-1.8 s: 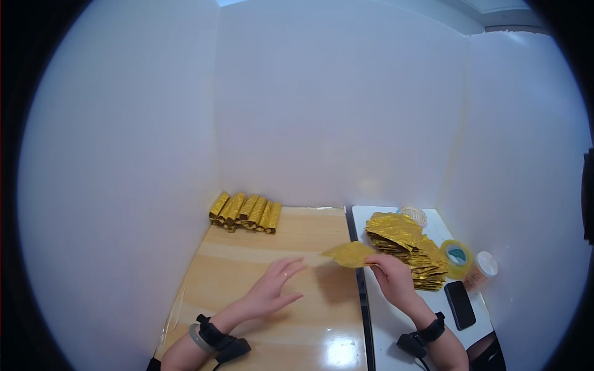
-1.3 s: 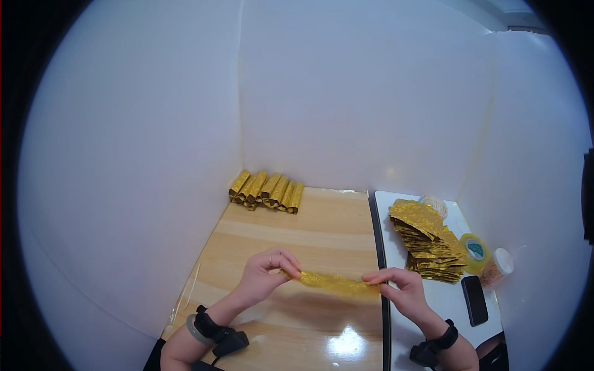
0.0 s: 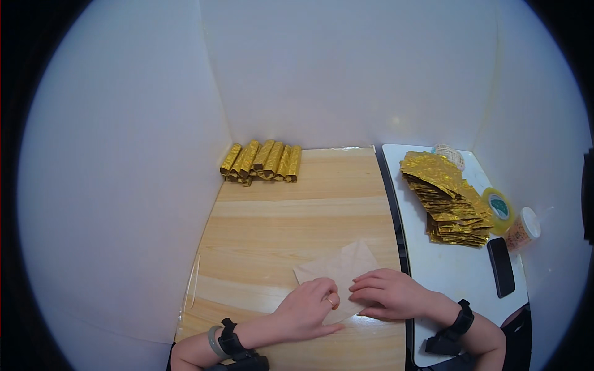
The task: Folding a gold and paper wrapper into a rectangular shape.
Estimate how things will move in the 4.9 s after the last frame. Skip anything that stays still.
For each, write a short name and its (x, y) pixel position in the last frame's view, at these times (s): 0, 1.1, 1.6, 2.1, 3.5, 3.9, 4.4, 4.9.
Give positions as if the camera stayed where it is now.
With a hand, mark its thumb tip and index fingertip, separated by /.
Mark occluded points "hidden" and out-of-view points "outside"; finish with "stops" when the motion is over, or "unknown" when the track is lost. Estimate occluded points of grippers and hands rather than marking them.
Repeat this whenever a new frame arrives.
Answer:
gold foil paper sheet: (340, 278) (340, 272) (340, 271) (340, 273) (332, 262) (331, 261) (328, 268) (349, 256)
left hand: (339, 324)/(332, 306) (325, 304)/(325, 301) (323, 300)/(320, 300) (319, 303)/(318, 301) (297, 286)/(295, 284) (303, 280)/(303, 280) (310, 294)/(311, 287) (331, 283)/(330, 281)
right hand: (363, 311)/(354, 297) (369, 295)/(371, 292) (371, 290)/(375, 285) (373, 291)/(376, 286) (355, 283)/(362, 276) (347, 280)/(354, 273) (355, 282)/(362, 277) (374, 279)/(379, 275)

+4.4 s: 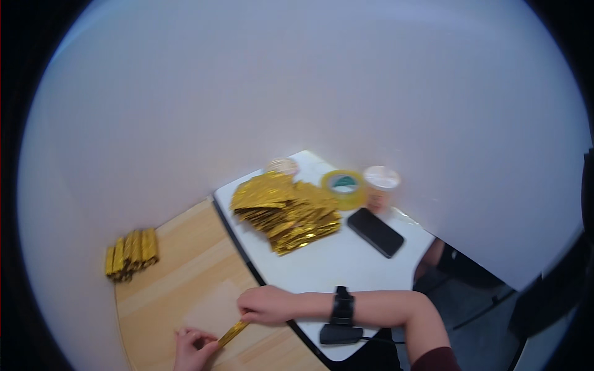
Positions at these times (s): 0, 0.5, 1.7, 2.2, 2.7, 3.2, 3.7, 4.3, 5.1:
gold foil paper sheet: (215, 320) (225, 303) (231, 312) (231, 312) (238, 311) (237, 313) (230, 324) stops
left hand: (217, 347)/(214, 342) (226, 331)/(224, 329) (226, 348)/(221, 341) (228, 346)/(221, 345) (230, 354)/(229, 341) (228, 356)/(238, 342) (236, 354)/(251, 336) (232, 356)/(251, 333) (233, 361)/(251, 338)
right hand: (244, 321)/(248, 314) (255, 312)/(257, 306) (261, 323)/(263, 313) (262, 322)/(263, 312) (273, 324)/(269, 311) (267, 327)/(264, 314) (269, 320)/(264, 307) (267, 310)/(266, 301) (291, 367)/(262, 317)

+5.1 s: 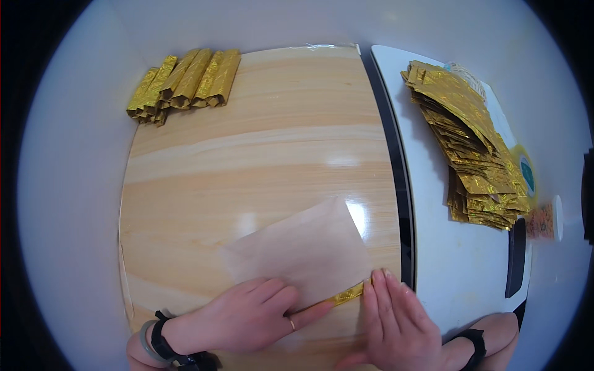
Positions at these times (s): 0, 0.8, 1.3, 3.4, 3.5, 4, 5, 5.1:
gold foil paper sheet: (299, 263) (295, 265) (280, 213) (292, 223) (294, 222) (291, 220) (286, 231) (291, 229)
left hand: (280, 322)/(329, 304) (233, 333)/(275, 320) (266, 300)/(278, 272) (289, 324)/(298, 296) (290, 323)/(299, 295) (293, 323)/(300, 295) (229, 246)/(266, 224) (233, 253)/(267, 233)
right hand: (351, 356)/(369, 288) (344, 365)/(344, 295) (319, 330)/(324, 235) (372, 306)/(351, 227) (379, 266)/(378, 179) (361, 313)/(342, 231) (329, 313)/(325, 276) (334, 301)/(344, 262)

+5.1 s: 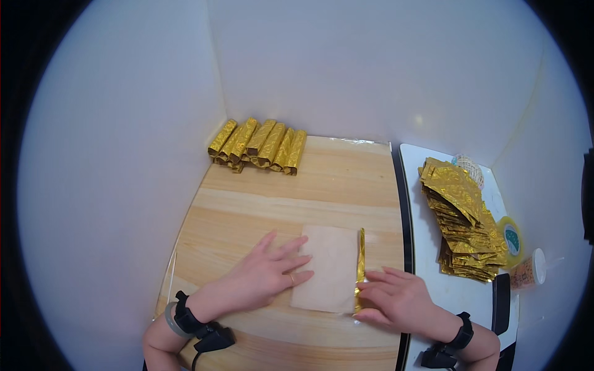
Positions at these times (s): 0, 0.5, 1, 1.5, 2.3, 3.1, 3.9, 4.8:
left hand: (280, 282)/(310, 271) (319, 318)/(323, 304) (317, 318)/(314, 309) (313, 305)/(312, 300) (311, 304)/(313, 298) (309, 308)/(338, 300) (286, 309)/(313, 308) (307, 313)/(324, 309)
right hand: (352, 322)/(363, 296) (363, 317)/(364, 303) (367, 300)/(371, 295) (366, 296)/(374, 290) (363, 294)/(374, 286) (344, 338)/(346, 303) (346, 341)/(380, 290) (374, 305)/(398, 263)

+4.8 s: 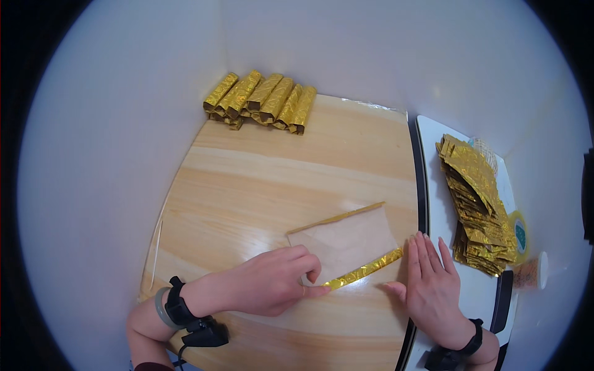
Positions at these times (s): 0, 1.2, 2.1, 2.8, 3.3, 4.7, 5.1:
gold foil paper sheet: (345, 249) (344, 247) (343, 242) (339, 235) (342, 244) (350, 263) (352, 264)
left hand: (308, 295)/(329, 292) (298, 301)/(305, 287) (279, 287)/(315, 284) (338, 276)/(360, 266) (290, 304)/(305, 289) (320, 308)/(329, 303) (317, 314)/(319, 314)
right hand: (382, 289)/(413, 245) (357, 326)/(361, 268) (355, 324)/(358, 262) (376, 309)/(389, 246) (374, 307)/(387, 249) (396, 299)/(388, 293) (400, 305)/(392, 300)

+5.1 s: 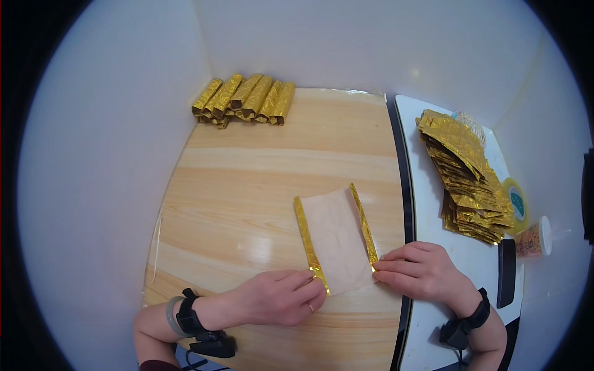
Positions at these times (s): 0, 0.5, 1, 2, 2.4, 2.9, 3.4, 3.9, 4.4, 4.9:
gold foil paper sheet: (336, 241) (335, 242) (334, 241) (341, 238) (338, 242) (343, 240) stops
left hand: (308, 293)/(309, 292) (308, 299)/(316, 295) (312, 297)/(314, 290) (316, 296)/(314, 281) (311, 300)/(320, 293) (323, 296)/(329, 284) (322, 302)/(327, 286) (320, 307)/(325, 291) (321, 306)/(325, 288) (317, 298)/(319, 287)
right hand: (391, 279)/(381, 274) (385, 279)/(383, 275) (381, 276)/(388, 271) (382, 273)/(392, 267) (382, 284)/(392, 269) (357, 303)/(343, 297) (364, 308)/(346, 303) (368, 310)/(346, 301) (367, 304)/(349, 295) (352, 303)/(338, 299)

